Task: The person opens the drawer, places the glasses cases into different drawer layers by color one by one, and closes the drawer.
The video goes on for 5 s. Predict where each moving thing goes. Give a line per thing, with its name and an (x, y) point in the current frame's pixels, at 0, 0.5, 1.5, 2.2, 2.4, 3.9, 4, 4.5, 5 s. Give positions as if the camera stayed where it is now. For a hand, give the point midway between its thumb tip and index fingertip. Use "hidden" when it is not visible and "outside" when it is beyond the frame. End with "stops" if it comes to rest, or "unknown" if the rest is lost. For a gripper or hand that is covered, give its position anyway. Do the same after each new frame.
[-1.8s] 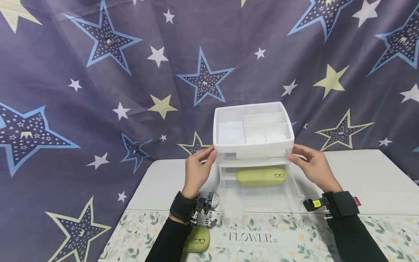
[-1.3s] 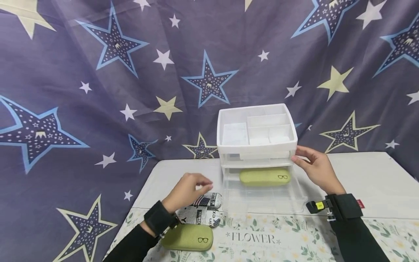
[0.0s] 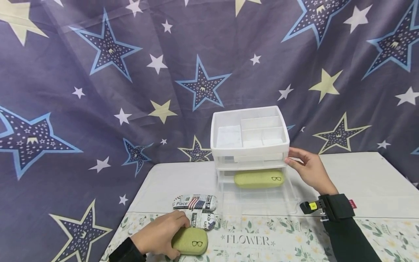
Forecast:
green glasses case: (183, 241) (179, 228) (220, 180) (247, 177) (251, 179) (261, 192) stops
left hand: (177, 239) (170, 227) (209, 181) (234, 179) (238, 181) (252, 192) stops

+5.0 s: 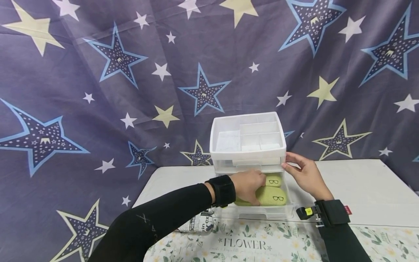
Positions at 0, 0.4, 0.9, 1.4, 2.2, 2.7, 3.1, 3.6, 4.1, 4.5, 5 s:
green glasses case: (261, 196) (261, 196) (259, 197) (260, 198) (252, 193) stops
clear plastic middle drawer: (254, 198) (254, 198) (254, 198) (254, 198) (254, 198) (254, 198) (254, 198) (253, 196) (252, 195) (251, 193) (251, 190)
left hand: (252, 196) (252, 196) (255, 193) (260, 191) (256, 207) (252, 213) (251, 213) (248, 207) (247, 204) (247, 201) (246, 196)

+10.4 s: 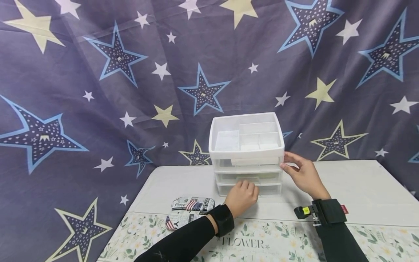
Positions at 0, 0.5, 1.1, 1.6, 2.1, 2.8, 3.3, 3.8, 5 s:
clear plastic bottom drawer: (249, 189) (249, 189) (248, 190) (249, 190) (249, 191) (248, 193) (249, 196) (249, 199) (250, 204)
left hand: (243, 186) (242, 185) (243, 186) (243, 186) (242, 186) (243, 189) (242, 194) (242, 199) (243, 209)

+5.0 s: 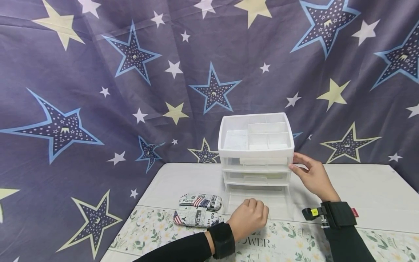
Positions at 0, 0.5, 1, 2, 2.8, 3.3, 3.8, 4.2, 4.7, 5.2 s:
left hand: (251, 207) (251, 210) (252, 214) (251, 217) (224, 218) (205, 215) (197, 217) (195, 217) (194, 217) (194, 213)

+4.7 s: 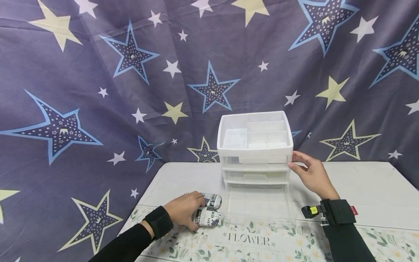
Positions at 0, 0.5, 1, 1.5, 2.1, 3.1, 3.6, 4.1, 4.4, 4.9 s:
newspaper-print glasses case: (197, 217) (197, 213) (199, 207) (204, 200) (219, 193) (246, 190) (253, 192) (252, 197) (253, 199) (254, 202)
left hand: (194, 216) (194, 212) (195, 206) (200, 200) (215, 192) (239, 189) (246, 192) (245, 197) (246, 199) (248, 201)

